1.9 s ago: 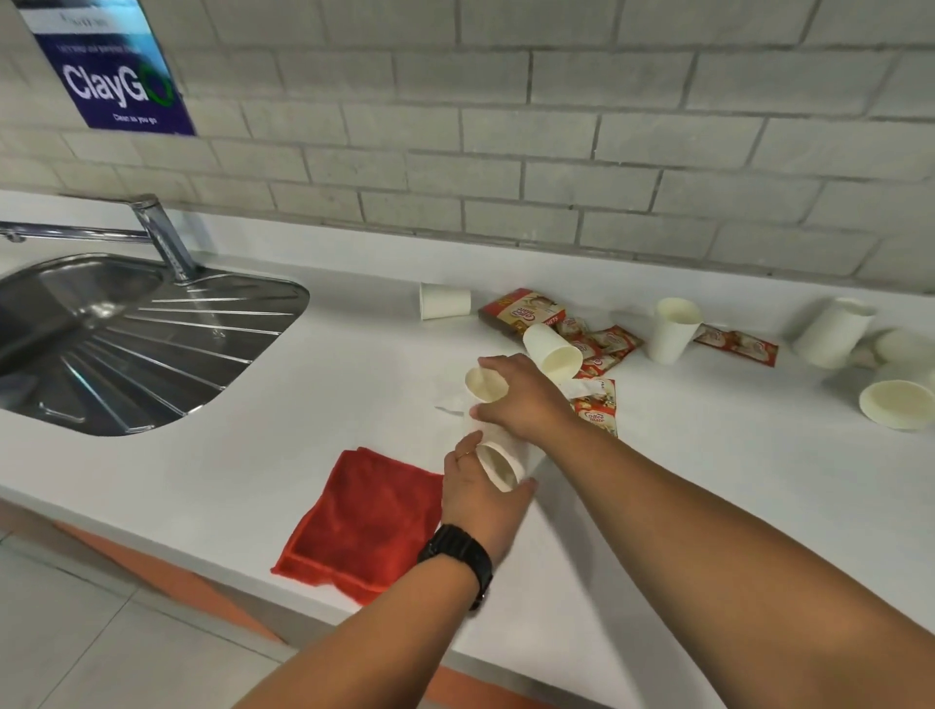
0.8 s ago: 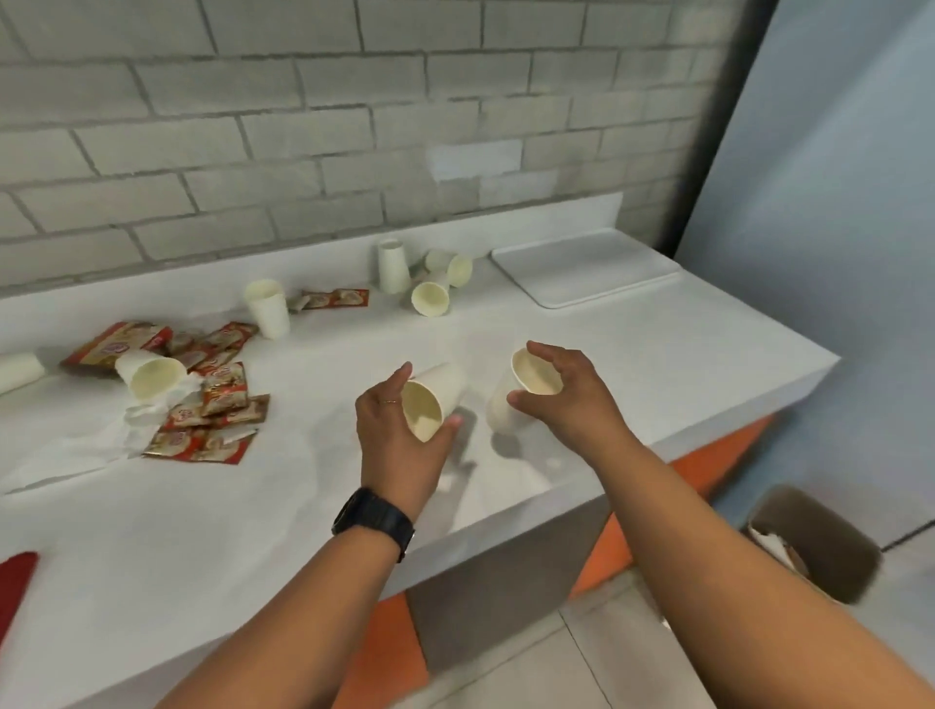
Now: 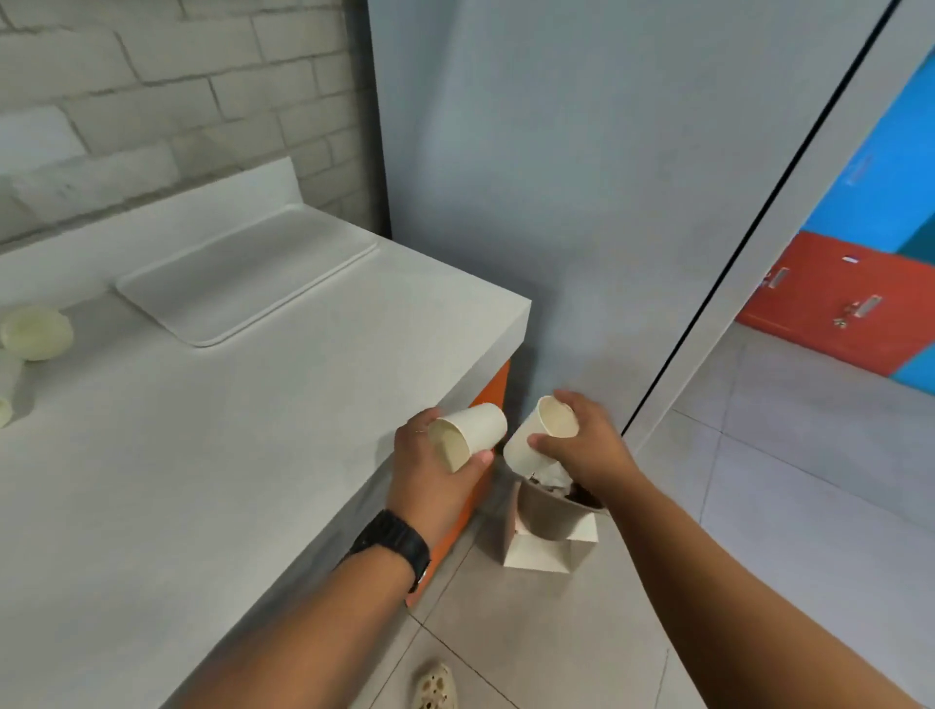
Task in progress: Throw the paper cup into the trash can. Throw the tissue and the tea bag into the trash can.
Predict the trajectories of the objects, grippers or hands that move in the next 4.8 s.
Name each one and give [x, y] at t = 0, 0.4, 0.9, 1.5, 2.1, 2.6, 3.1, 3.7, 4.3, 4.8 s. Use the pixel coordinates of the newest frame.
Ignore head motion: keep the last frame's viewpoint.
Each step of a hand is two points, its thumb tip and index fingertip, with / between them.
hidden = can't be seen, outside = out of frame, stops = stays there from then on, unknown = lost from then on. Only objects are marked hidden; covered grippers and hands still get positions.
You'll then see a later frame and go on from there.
white paper cup: [470, 434] [543, 419] [577, 450] hidden hidden hidden hidden hidden hidden hidden
white paper cup: [539, 436] [611, 433] [599, 441] hidden hidden hidden hidden hidden hidden hidden
white paper cup: [6, 387] [6, 387] [6, 387] [6, 387] [6, 387] [6, 387] [6, 387] outside outside [106, 439]
white paper cup: [34, 332] [34, 332] [34, 332] [34, 332] [34, 332] [34, 332] [34, 332] [30, 320] [41, 371] [206, 391]
left hand: [489, 452]/[440, 405] [554, 427]/[527, 388] [568, 434]/[536, 411] [467, 383]/[462, 375] [141, 537]/[129, 526] outside [8, 431]/outside [23, 379]/outside outside [138, 456]/[59, 414]
right hand: [530, 438]/[555, 391] [603, 434]/[632, 406] [594, 437]/[604, 430] [494, 351]/[484, 350] [233, 466]/[226, 461] [65, 486]/[67, 481] [47, 374]/[59, 352] [6, 321]/[31, 296] [9, 374]/[17, 343] [188, 389]/[196, 358]

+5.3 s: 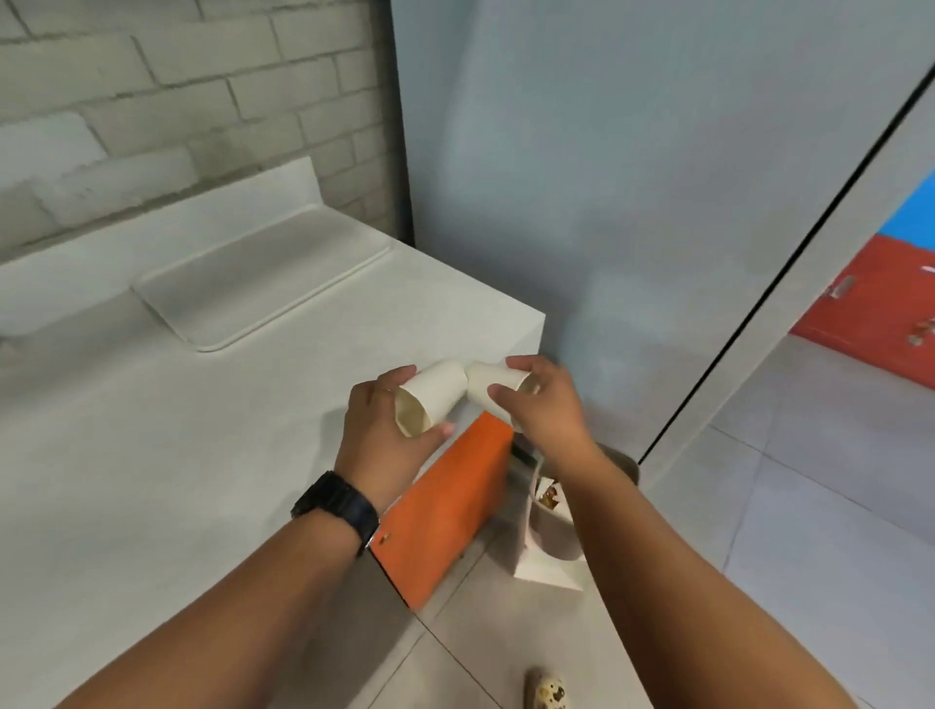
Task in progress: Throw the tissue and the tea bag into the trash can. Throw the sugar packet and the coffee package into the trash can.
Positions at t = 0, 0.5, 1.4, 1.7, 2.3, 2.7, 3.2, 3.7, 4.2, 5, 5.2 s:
white paper cup: [431, 398] [558, 441] [579, 483] [579, 483] hidden hidden hidden hidden hidden hidden hidden
white paper cup: [497, 389] [626, 462] [601, 491] [601, 491] hidden hidden hidden hidden hidden hidden hidden
left hand: [455, 427]/[414, 365] [585, 455]/[553, 412] [540, 438]/[497, 421] [537, 431]/[500, 421] [297, 517]/[281, 508] outside outside outside outside outside outside
right hand: [491, 386]/[504, 363] [626, 445]/[637, 439] [585, 412]/[583, 427] [525, 416]/[525, 428] [318, 464]/[325, 469] [44, 608]/[67, 599] outside outside outside outside outside

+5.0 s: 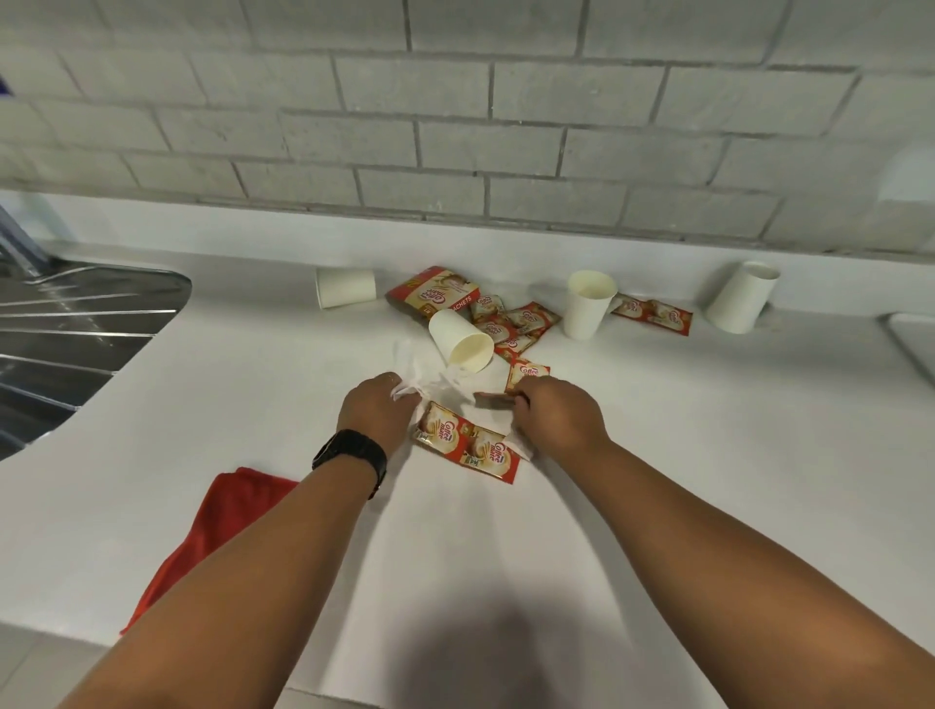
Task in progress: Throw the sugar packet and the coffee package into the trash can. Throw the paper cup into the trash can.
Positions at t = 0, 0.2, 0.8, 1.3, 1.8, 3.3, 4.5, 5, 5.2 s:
crumpled white tissue: [425, 380] [417, 347] [630, 311] outside outside outside hidden hidden hidden
bunch of red and gold sachets: [516, 384] [524, 376] [711, 418] outside outside outside hidden hidden hidden
left hand: [401, 393]/[395, 409] [407, 364]/[396, 385] [630, 332]/[612, 335] outside outside outside outside outside outside
right hand: [522, 398]/[518, 407] [557, 375]/[547, 379] [770, 412]/[745, 410] outside outside outside outside outside outside

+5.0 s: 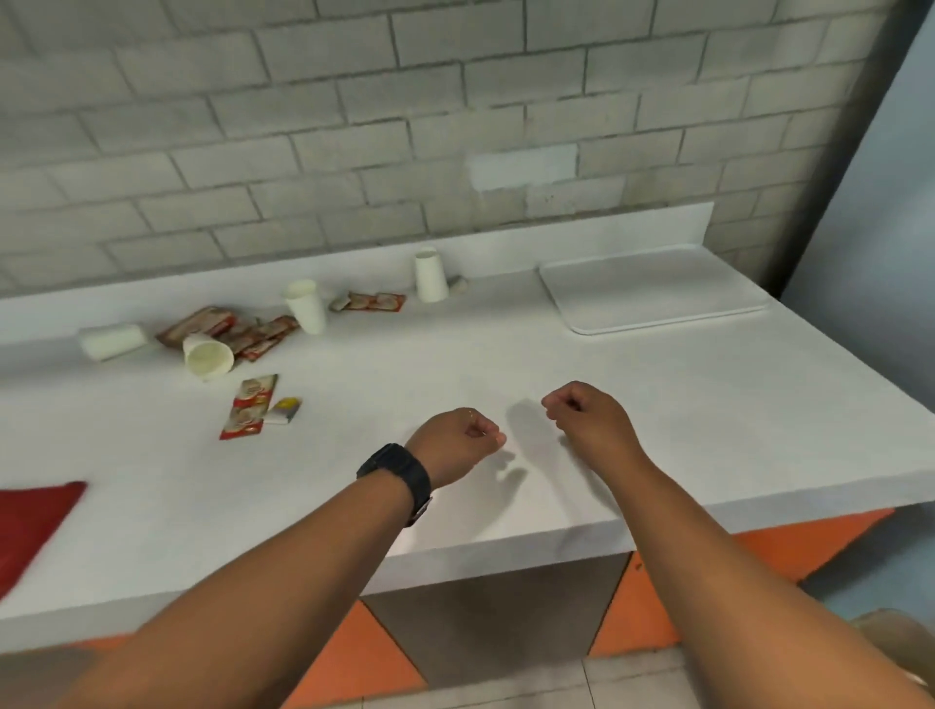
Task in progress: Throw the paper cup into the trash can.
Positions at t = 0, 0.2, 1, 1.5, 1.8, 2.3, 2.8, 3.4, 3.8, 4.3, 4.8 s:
red coffee sachet strip: [250, 406] [250, 406] [250, 406] [247, 405] [262, 399] [293, 393] [464, 392] [665, 430] [895, 557] [888, 633] outside
tea bag with yellow tag: [283, 409] [283, 409] [283, 409] [276, 409] [293, 414] [348, 392] [517, 394] [734, 452] outside hidden hidden
left hand: [503, 433]/[497, 435] [410, 427]/[408, 432] [237, 424]/[240, 433] [251, 413]/[214, 379] [249, 417]/[224, 378] [282, 393]/[282, 395] [452, 378]/[458, 387] [678, 408]/[675, 410] [909, 522]/[912, 517] [903, 608]/[905, 598] [880, 587]/[848, 537]
right hand: [551, 399]/[546, 409] [472, 403]/[467, 414] [324, 400]/[321, 404] [252, 411]/[273, 400] [273, 427]/[279, 408] [330, 412]/[327, 392] [499, 401]/[495, 386] [734, 455]/[725, 430] outside outside outside

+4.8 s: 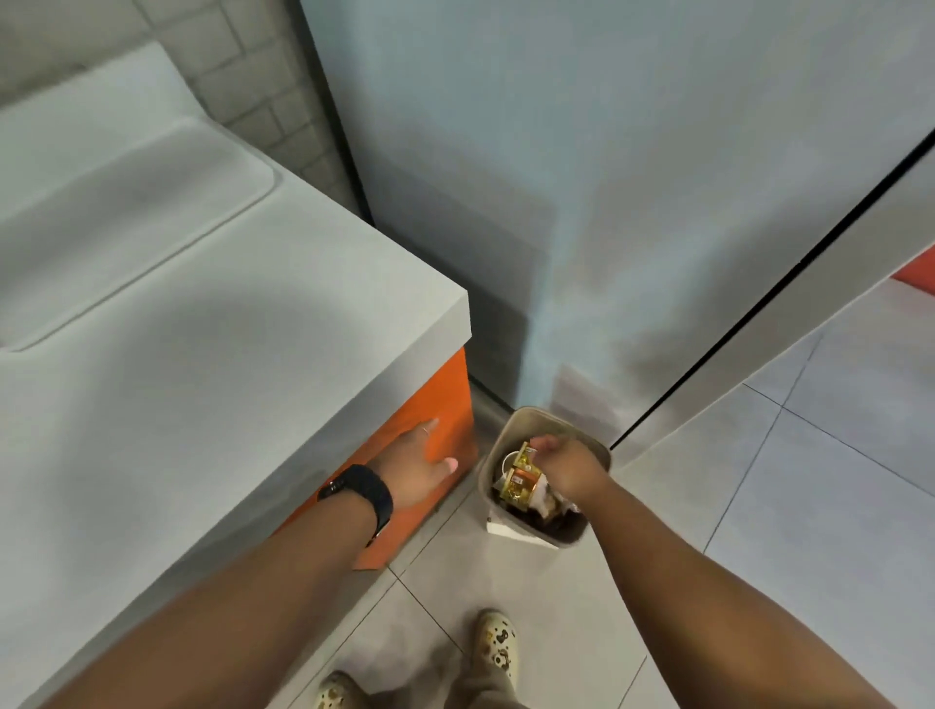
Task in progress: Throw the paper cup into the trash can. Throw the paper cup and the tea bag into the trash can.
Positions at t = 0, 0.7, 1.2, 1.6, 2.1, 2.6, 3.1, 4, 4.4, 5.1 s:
left hand: [454, 458]/[435, 414] [15, 609]/[28, 601] outside outside outside outside outside outside outside outside
right hand: [532, 462]/[529, 450] [159, 493]/[181, 500] outside outside outside outside outside outside outside outside

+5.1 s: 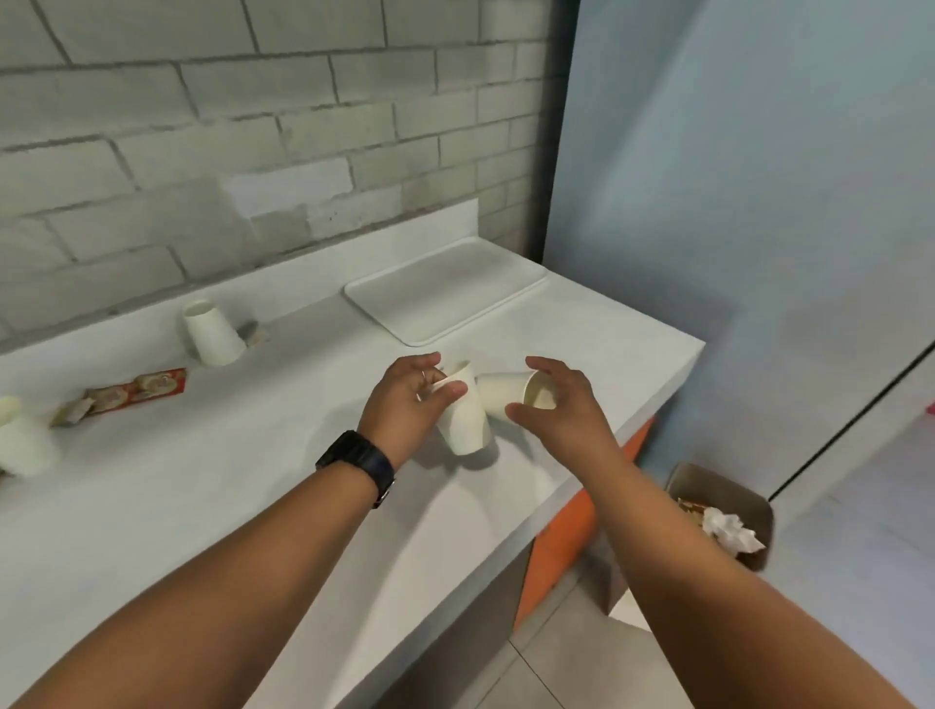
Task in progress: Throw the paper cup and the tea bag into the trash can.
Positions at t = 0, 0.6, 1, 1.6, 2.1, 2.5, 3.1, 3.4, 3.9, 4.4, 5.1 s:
white paper cup: [460, 411] [710, 479] [691, 540] stops
white paper cup: [516, 393] [769, 491] [746, 558] stops
white paper cup: [20, 437] [20, 437] [20, 437] [20, 437] [20, 437] [20, 437] [20, 437] [20, 437] [37, 418] [59, 422] [385, 404]
red and gold sachet strip: [134, 390] [134, 390] [134, 390] [134, 390] [134, 390] [134, 390] [134, 390] [134, 390] [135, 395] [162, 403] [445, 414]
left hand: [461, 386]/[454, 391] [756, 453]/[751, 454] [752, 494]/[732, 463] [727, 413]/[711, 402] [539, 385]/[526, 375] [356, 416]/[334, 399] [37, 461]/outside [21, 432]/outside [57, 409]/outside [84, 415]/[7, 396] [412, 411]/[364, 362]
right hand: [511, 408]/[527, 359] [785, 471]/[812, 449] [785, 482]/[804, 485] [733, 375]/[724, 374] [570, 366]/[561, 366] [396, 397]/[395, 393] [182, 431]/[191, 412] [146, 425]/[144, 408] [136, 398]/[147, 394] [178, 389]/[172, 393] [460, 412]/[443, 399]

